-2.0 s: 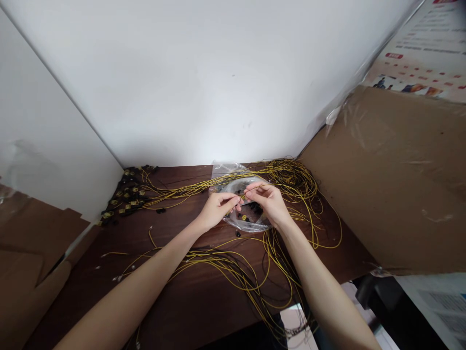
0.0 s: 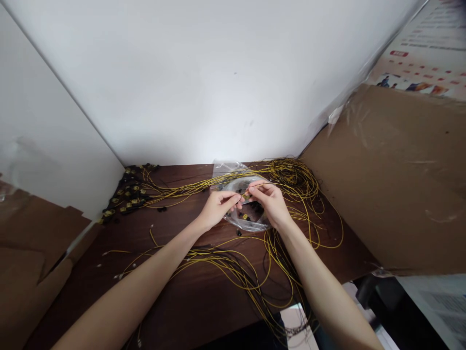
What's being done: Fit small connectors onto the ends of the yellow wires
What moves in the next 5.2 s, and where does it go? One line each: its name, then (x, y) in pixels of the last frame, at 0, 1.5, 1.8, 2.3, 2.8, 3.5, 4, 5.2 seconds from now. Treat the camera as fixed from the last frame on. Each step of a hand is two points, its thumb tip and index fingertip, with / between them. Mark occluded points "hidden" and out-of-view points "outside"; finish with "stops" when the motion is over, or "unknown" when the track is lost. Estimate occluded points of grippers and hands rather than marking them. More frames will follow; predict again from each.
yellow and black wire lead: (242, 195) (250, 186) (250, 183) (240, 197) (242, 199) (242, 199) (243, 199) (246, 195)
small black connector housing: (248, 192) (266, 180) (265, 181) (244, 194) (244, 194) (245, 195) (249, 193) (252, 189)
left hand: (242, 198)/(245, 202) (234, 187)/(237, 193) (225, 180)/(233, 187) (239, 192)/(241, 197) (243, 201)/(244, 201) stops
right hand: (251, 189)/(250, 186) (274, 176)/(274, 180) (271, 177)/(272, 181) (248, 190)/(247, 189) (246, 190)/(247, 195) (251, 186)/(253, 191) (254, 184)/(257, 191) (254, 184)/(255, 193)

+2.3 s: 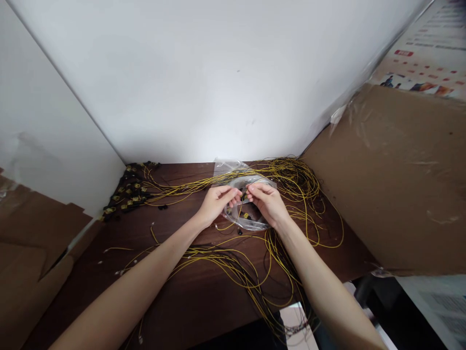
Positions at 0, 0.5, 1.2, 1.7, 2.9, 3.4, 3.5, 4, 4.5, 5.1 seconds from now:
small black connector housing: (245, 193) (245, 193) (247, 193) (250, 192) (254, 188) (250, 189) (245, 193) (253, 187) (253, 188) (246, 191)
left hand: (240, 191)/(242, 196) (244, 199)/(245, 200) (243, 200)/(244, 200) (244, 200)/(244, 200) (246, 200)/(245, 202) (245, 200)/(244, 202) (244, 200)/(244, 201) (244, 200)/(244, 203) (244, 199)/(244, 202) (243, 196)/(245, 193)
right hand: (250, 189)/(248, 188) (247, 189)/(248, 194) (252, 185)/(254, 190) (256, 183)/(259, 190) (255, 183)/(256, 192) (253, 184)/(251, 191) (246, 191)/(246, 197) (255, 183)/(255, 193) (252, 185)/(253, 195) (249, 188)/(250, 197)

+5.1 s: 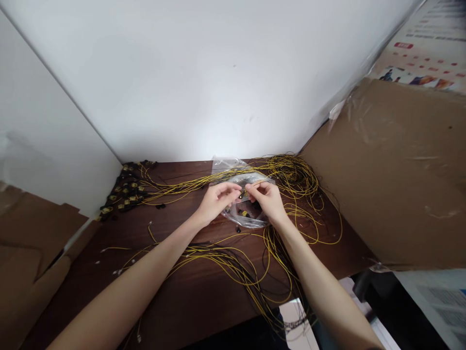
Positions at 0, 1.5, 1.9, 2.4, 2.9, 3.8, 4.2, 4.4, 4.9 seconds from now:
yellow and black wire lead: (243, 192) (239, 193) (238, 193) (238, 188) (231, 185) (226, 183) (234, 187) (234, 187) (236, 190)
small black connector housing: (244, 189) (239, 191) (238, 191) (236, 186) (231, 184) (225, 181) (235, 186) (235, 187) (238, 189)
small yellow connector insert: (245, 213) (245, 213) (245, 213) (245, 213) (245, 212) (252, 197) (242, 192) stops
left hand: (241, 194)/(242, 191) (238, 194)/(239, 190) (239, 194)/(239, 191) (236, 189)/(235, 186) (231, 186)/(232, 182) (227, 181)/(225, 179) (236, 187)/(234, 184) (236, 188)/(234, 187) (238, 192)/(238, 191)
right hand: (247, 186)/(248, 195) (239, 194)/(241, 192) (239, 194)/(241, 192) (239, 197)/(241, 190) (248, 212)/(238, 211) (253, 192)/(257, 190) (245, 193)/(247, 187) (241, 195)/(242, 188) (241, 194)/(247, 180)

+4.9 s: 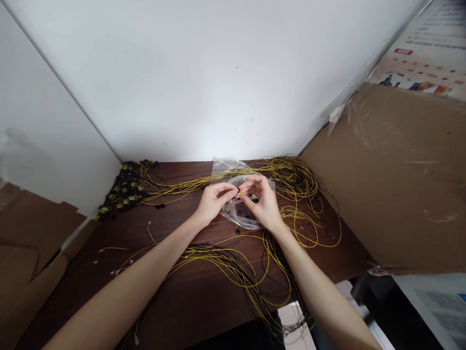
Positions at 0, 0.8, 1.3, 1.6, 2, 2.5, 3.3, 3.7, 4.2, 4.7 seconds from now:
right hand: (241, 196)/(247, 181) (241, 195)/(247, 180) (241, 194)/(241, 192) (241, 193)/(241, 191) (241, 194)/(241, 190) (240, 195)/(240, 195) (239, 195)/(239, 192) (242, 191)/(240, 190) (246, 188)/(242, 188) (247, 200)/(239, 207)

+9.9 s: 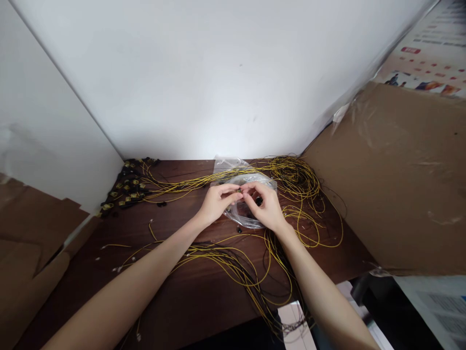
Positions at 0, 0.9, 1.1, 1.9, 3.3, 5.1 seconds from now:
yellow and black wire lead: (240, 192) (240, 191) (240, 192) (239, 192) (239, 190) (219, 177)
right hand: (245, 195)/(241, 191) (242, 198)/(238, 195) (243, 198)/(238, 195) (242, 198)/(237, 191) (243, 195)/(244, 196) (293, 158)/(291, 157)

